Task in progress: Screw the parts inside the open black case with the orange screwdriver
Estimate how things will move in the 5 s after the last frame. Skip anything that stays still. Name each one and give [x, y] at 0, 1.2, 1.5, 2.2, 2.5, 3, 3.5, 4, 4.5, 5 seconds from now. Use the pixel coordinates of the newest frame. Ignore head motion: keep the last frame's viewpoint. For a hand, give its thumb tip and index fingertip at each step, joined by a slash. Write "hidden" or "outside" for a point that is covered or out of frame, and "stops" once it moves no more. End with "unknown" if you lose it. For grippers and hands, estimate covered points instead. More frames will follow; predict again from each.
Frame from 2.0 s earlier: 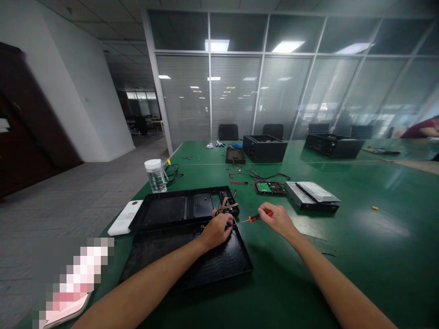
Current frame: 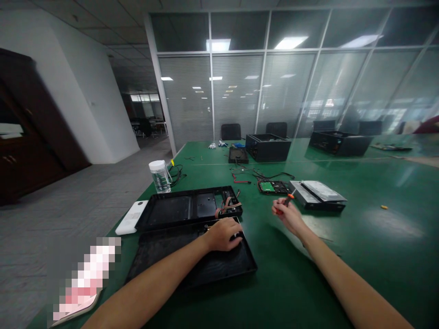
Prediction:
orange-handled screwdriver: [291, 196] hidden hidden [272, 211] [263, 214] [263, 214] [262, 206] [251, 218] [252, 219] [239, 214]
black case panel with ribbon cables: [190, 207] [186, 222] [190, 267] [188, 265] [186, 260] stops
black case panel with gold connector: [193, 255] hidden hidden [195, 208] stops
left hand: [240, 240]/[243, 236] [207, 256]/[201, 250] [200, 307]/[200, 298] [202, 230]/[203, 232] [209, 226]/[210, 227] [234, 223]/[236, 224] [233, 227]/[234, 226] stops
right hand: [275, 201]/[276, 204] [240, 239]/[239, 229] unknown

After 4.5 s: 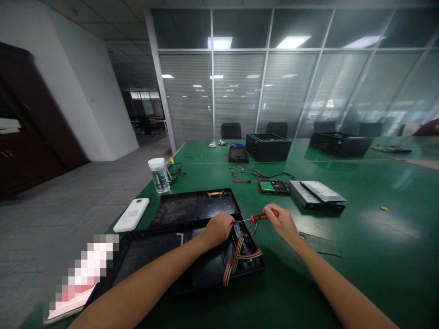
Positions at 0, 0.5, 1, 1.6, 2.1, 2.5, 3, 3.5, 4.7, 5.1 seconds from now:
orange-handled screwdriver: [253, 218] [240, 213] [236, 212] [238, 213] [284, 189] [262, 292] [301, 325] hidden [266, 218] [268, 216]
black case panel with ribbon cables: [185, 259] [185, 259] [185, 259] [185, 259] [185, 259] [186, 260] [204, 272] [191, 198] [187, 208] [187, 208]
black case panel with gold connector: [195, 207] [195, 207] [195, 207] [195, 207] [195, 207] [195, 207] [196, 206] [186, 246] [192, 254] [192, 255]
left hand: [232, 226]/[234, 225] [232, 225]/[234, 225] [231, 226]/[232, 226] [231, 226]/[233, 225] [229, 222]/[231, 222] [212, 236]/[213, 226] [205, 222]/[206, 218] [204, 290]/[202, 288] [223, 247]/[224, 251] [236, 224]/[234, 226]
right hand: [266, 210]/[264, 215] [242, 204]/[249, 207] [230, 200]/[239, 199] [238, 197]/[249, 204] [279, 203]/[278, 200] [258, 276]/[261, 273] [292, 305]/[286, 304] [244, 229]/[237, 222] [270, 217]/[264, 216] [270, 215]/[264, 214]

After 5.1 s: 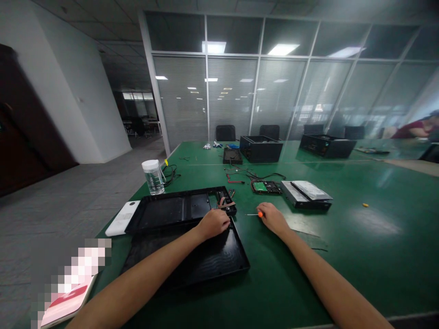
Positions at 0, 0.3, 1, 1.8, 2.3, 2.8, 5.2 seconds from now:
orange-handled screwdriver: [260, 214] [261, 210] [252, 198] [245, 214] [233, 207] [234, 204] hidden
black case panel with ribbon cables: [182, 209] [182, 209] [182, 209] [182, 209] [182, 209] [182, 209] [182, 256]
black case panel with gold connector: [187, 254] [187, 254] [187, 254] [187, 254] [187, 254] [187, 254] [191, 207]
left hand: [230, 222]/[228, 224] [231, 223]/[229, 225] [230, 226]/[231, 229] [228, 226]/[232, 217] [228, 226]/[232, 220] [228, 227]/[231, 221] [184, 302]/[185, 298]
right hand: [262, 213]/[257, 212] [262, 209]/[257, 208] [262, 206]/[261, 202] [250, 207]/[253, 209] [227, 199]/[235, 197] [229, 202]/[237, 198] [244, 216]/[235, 208]

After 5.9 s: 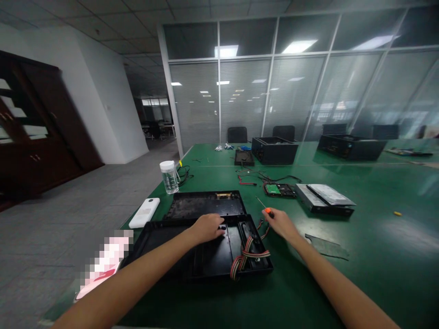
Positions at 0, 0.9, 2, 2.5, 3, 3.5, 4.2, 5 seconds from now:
orange-handled screwdriver: [268, 210] [264, 212] [259, 213] [259, 214] [249, 209] [244, 208] [257, 209] [261, 279]
left hand: [224, 233]/[224, 225] [243, 222]/[245, 224] [240, 223]/[243, 223] [239, 223]/[243, 223] [240, 224]/[242, 224] [239, 224]/[241, 224] [239, 224]/[242, 224] [217, 219]/[216, 218]
right hand: [264, 213]/[265, 219] [259, 214]/[262, 226] [271, 205]/[270, 209] [270, 207]/[270, 210] [252, 203]/[253, 200] [239, 198]/[250, 197] [265, 196]/[268, 206] [260, 269]/[258, 263]

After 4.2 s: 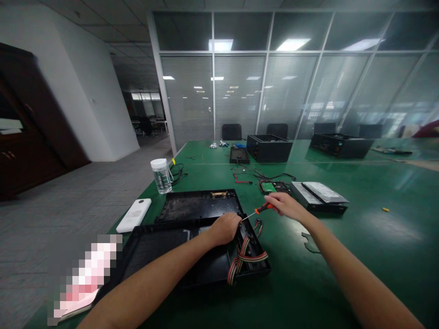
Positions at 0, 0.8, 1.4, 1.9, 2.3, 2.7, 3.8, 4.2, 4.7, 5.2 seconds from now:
orange-handled screwdriver: [258, 211] [265, 290] [292, 300] [277, 243] [271, 220] [272, 216] [271, 212] [263, 201] [271, 210] [261, 215]
black case panel with ribbon cables: [192, 253] [192, 257] [205, 266] [193, 202] [191, 207] stops
black case panel with gold connector: [200, 206] [200, 206] [199, 203] [185, 245] [195, 256] [199, 252] stops
left hand: [238, 227]/[241, 227] [215, 223]/[214, 221] [211, 220]/[209, 219] [206, 291]/[206, 292] [209, 298]/[209, 292] [242, 236]/[247, 223] [241, 224]/[241, 226] [243, 225]/[242, 227] [242, 227]/[242, 229] [241, 228]/[243, 218]
right hand: [267, 198]/[269, 208] [264, 278]/[261, 272] [296, 293]/[281, 283] [246, 221]/[234, 210] [276, 216]/[268, 212] [274, 216]/[266, 213] [268, 214]/[265, 212] [269, 212]/[266, 206] [283, 198]/[280, 205] [272, 206]/[270, 211]

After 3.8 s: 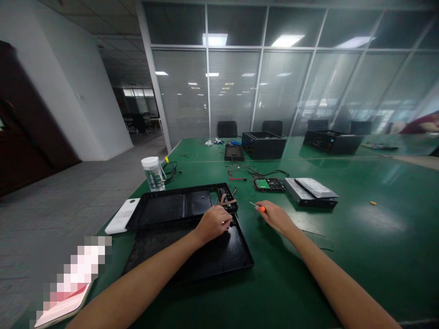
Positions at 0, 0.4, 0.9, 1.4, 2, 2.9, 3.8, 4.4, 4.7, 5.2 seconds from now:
orange-handled screwdriver: [262, 208] [255, 197] [262, 206] [252, 212] [250, 213] [236, 207] [253, 206] [257, 213] [256, 295] [260, 282]
left hand: [232, 222]/[232, 224] [234, 222]/[233, 224] [233, 224]/[233, 227] [233, 226]/[234, 215] [233, 225]/[235, 212] [232, 226]/[234, 215] [231, 224]/[234, 217] [231, 231]/[235, 222] [201, 211]/[201, 194] [192, 221]/[194, 217]
right hand: [260, 210]/[256, 209] [260, 208]/[258, 203] [273, 195]/[271, 201] [263, 203]/[261, 207] [259, 202]/[259, 208] [233, 200]/[241, 197] [264, 193]/[263, 202] [250, 223]/[252, 225] [271, 286]/[244, 271] [270, 282]/[258, 280]

